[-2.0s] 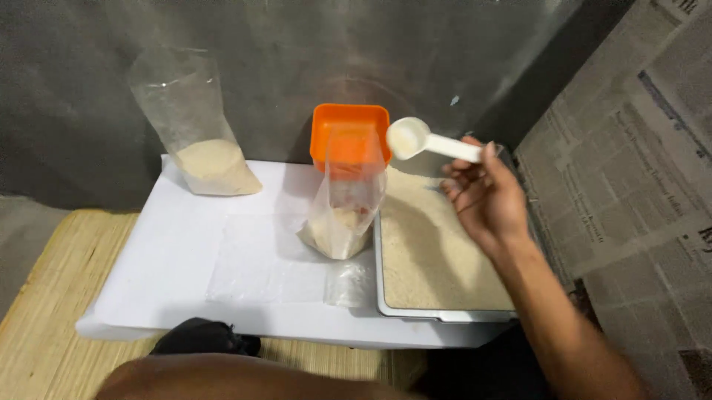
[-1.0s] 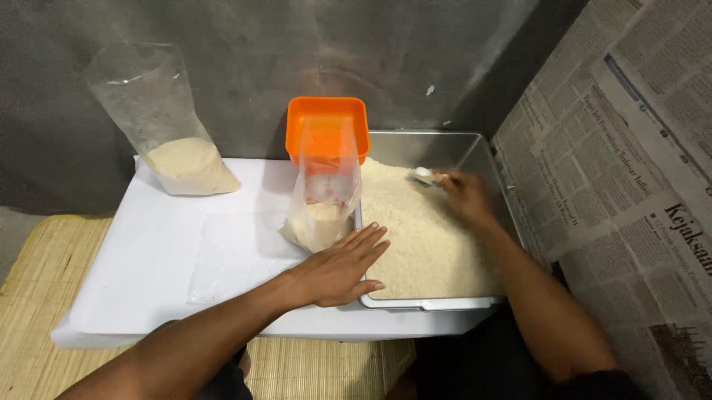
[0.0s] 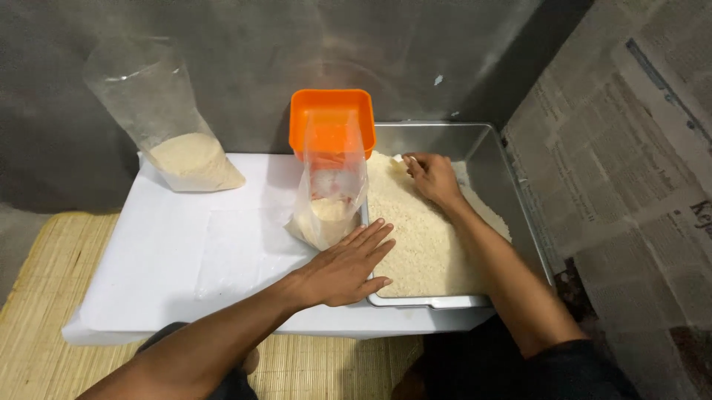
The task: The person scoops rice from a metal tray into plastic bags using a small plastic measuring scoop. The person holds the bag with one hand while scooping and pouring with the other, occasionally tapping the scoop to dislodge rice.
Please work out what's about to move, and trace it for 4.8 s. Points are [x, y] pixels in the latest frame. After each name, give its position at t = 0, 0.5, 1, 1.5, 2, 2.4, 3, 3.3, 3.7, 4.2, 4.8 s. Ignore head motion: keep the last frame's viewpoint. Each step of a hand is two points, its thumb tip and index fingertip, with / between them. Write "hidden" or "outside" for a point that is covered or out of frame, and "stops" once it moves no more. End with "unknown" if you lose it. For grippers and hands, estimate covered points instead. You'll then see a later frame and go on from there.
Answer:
white plastic measuring scoop: [403, 163] [397, 166] [398, 158] [396, 173] [429, 155] [381, 163] [467, 153] [455, 160] [435, 163] [399, 173] [427, 166]
right hand: [410, 159]/[403, 159] [407, 153]/[405, 162] [405, 160]/[405, 159] [406, 179]/[394, 180] [428, 146]/[433, 149] [392, 171]/[388, 172] [487, 132]/[477, 141] [458, 161]/[456, 165] [444, 132]/[446, 161] [409, 169]/[404, 170] [439, 176]/[437, 179]

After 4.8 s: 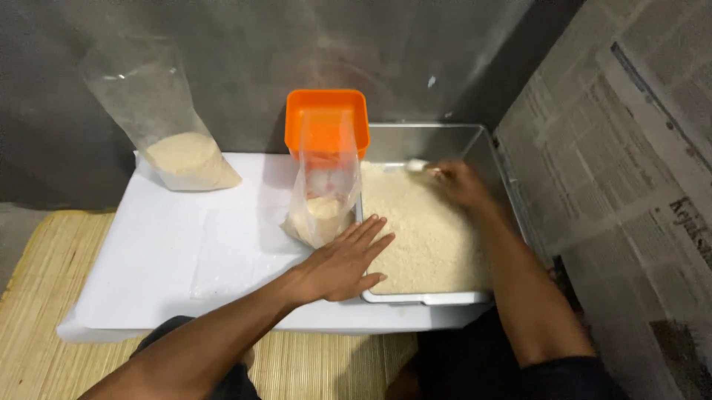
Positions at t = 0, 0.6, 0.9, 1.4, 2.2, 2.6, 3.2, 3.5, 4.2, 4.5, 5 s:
white plastic measuring scoop: [422, 167] [437, 169] [399, 173] [438, 161] [410, 123] [426, 105] [407, 177] [434, 165] [411, 174] [439, 176] [437, 140]
left hand: [381, 276]/[390, 237] [380, 276]/[389, 237] [381, 275]/[389, 236] [397, 295]/[419, 281] [343, 202]/[335, 200] [349, 207]/[341, 196] [385, 299]/[395, 271] [380, 281]/[384, 250] [381, 279]/[392, 243] [394, 289]/[409, 278] [340, 214]/[339, 191]
right hand: [433, 177]/[432, 180] [447, 179]/[439, 171] [420, 162]/[412, 162] [470, 152]/[459, 153] [473, 141]/[447, 121] [470, 139]/[457, 125] [422, 183]/[412, 178] [452, 149]/[448, 162] [446, 150]/[434, 155] [464, 151]/[452, 158] [486, 123]/[467, 127]

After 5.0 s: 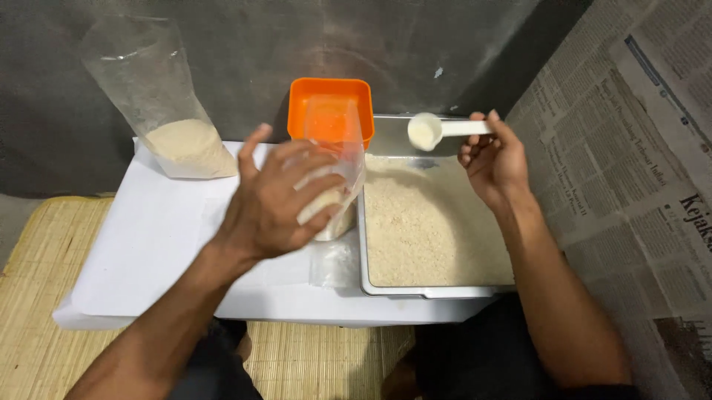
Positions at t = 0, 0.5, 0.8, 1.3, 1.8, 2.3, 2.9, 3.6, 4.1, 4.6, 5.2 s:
white plastic measuring scoop: [442, 130] [362, 140] [440, 89] [389, 163] [404, 160] [437, 153] [386, 119] [381, 157] [456, 106] [432, 170] [456, 166]
left hand: [341, 204]/[341, 180] [324, 185]/[309, 174] [334, 208]/[333, 176] [392, 299]/[394, 270] [386, 286]/[389, 242] [398, 276]/[409, 261] [317, 180]/[302, 159] [327, 184]/[301, 156] [338, 241]/[328, 238] [377, 269]/[389, 268] [385, 277]/[394, 245]
right hand: [494, 113]/[473, 117] [412, 163]/[398, 148] [493, 114]/[475, 102] [402, 169]/[395, 164] [437, 133]/[425, 140] [470, 130]/[457, 143] [448, 141]/[427, 120] [400, 173]/[391, 162] [510, 105]/[494, 103] [450, 155]/[448, 171] [469, 171]/[462, 168]

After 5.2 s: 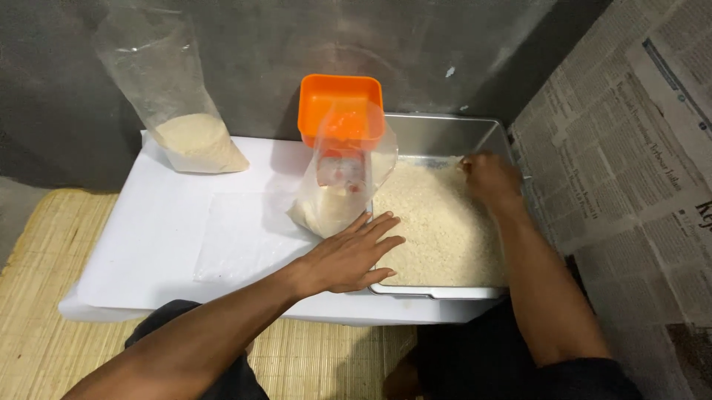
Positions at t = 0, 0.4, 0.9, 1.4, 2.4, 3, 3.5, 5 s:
white plastic measuring scoop: [461, 163] [472, 153] [456, 160] [459, 164] [456, 160] [403, 116] [451, 106] [425, 168]
left hand: [389, 273]/[399, 241] [385, 271]/[394, 239] [386, 271]/[393, 238] [387, 271]/[393, 238] [402, 256]/[410, 245] [361, 196]/[350, 188] [374, 216]/[375, 203] [377, 259]/[392, 237]
right hand: [473, 168]/[466, 166] [480, 138]/[477, 151] [462, 163]/[469, 175] [469, 166]/[468, 166] [486, 134]/[475, 147] [469, 136]/[448, 125] [503, 115]/[485, 110] [463, 142]/[452, 150]

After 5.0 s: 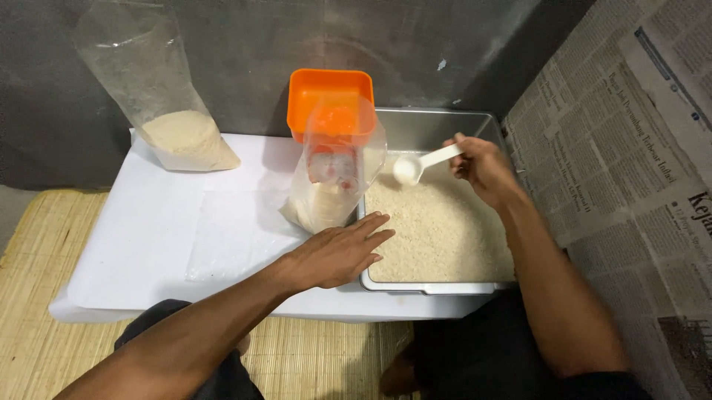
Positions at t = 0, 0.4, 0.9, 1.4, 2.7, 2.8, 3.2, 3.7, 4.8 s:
white plastic measuring scoop: [422, 163] [439, 157] [455, 89] [423, 98] [394, 165] [399, 168] [438, 154] [436, 154] [386, 120]
left hand: [374, 255]/[389, 233] [384, 266]/[405, 251] [349, 195]/[337, 180] [357, 190]/[344, 184] [385, 262]/[390, 231] [384, 261]/[389, 230] [385, 262]/[388, 234] [382, 261]/[388, 232] [351, 195]/[340, 185]
right hand: [459, 136]/[449, 145] [474, 132]/[460, 140] [520, 103]/[493, 90] [484, 126]/[473, 115] [410, 171]/[401, 165] [410, 166]/[399, 161] [478, 134]/[462, 142] [476, 131]/[461, 139] [448, 143]/[434, 135]

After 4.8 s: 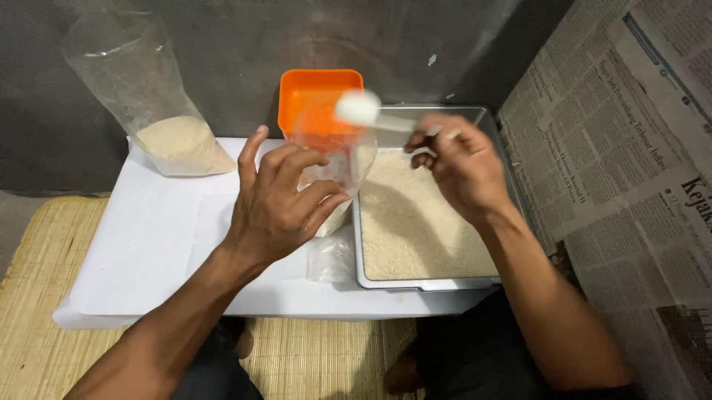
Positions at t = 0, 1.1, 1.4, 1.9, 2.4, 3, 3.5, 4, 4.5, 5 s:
white plastic measuring scoop: [378, 117] [424, 155] [452, 155] [449, 154] [457, 153] [411, 104] [426, 87] [408, 164] [424, 153] [418, 154]
left hand: [346, 193]/[334, 183] [390, 275]/[396, 232] [389, 275]/[397, 231] [388, 273]/[396, 230] [398, 284]/[421, 247] [365, 198]/[342, 183] [358, 200]/[345, 184] [391, 277]/[396, 239] [384, 268]/[391, 231] [383, 265]/[389, 230]
right hand: [441, 138]/[426, 131] [449, 135]/[443, 140] [461, 165]/[455, 163] [491, 121]/[473, 132] [487, 122]/[474, 132] [490, 104]/[456, 92] [483, 102]/[461, 94] [421, 160]/[419, 169] [435, 166]/[427, 159] [450, 130]/[441, 136]

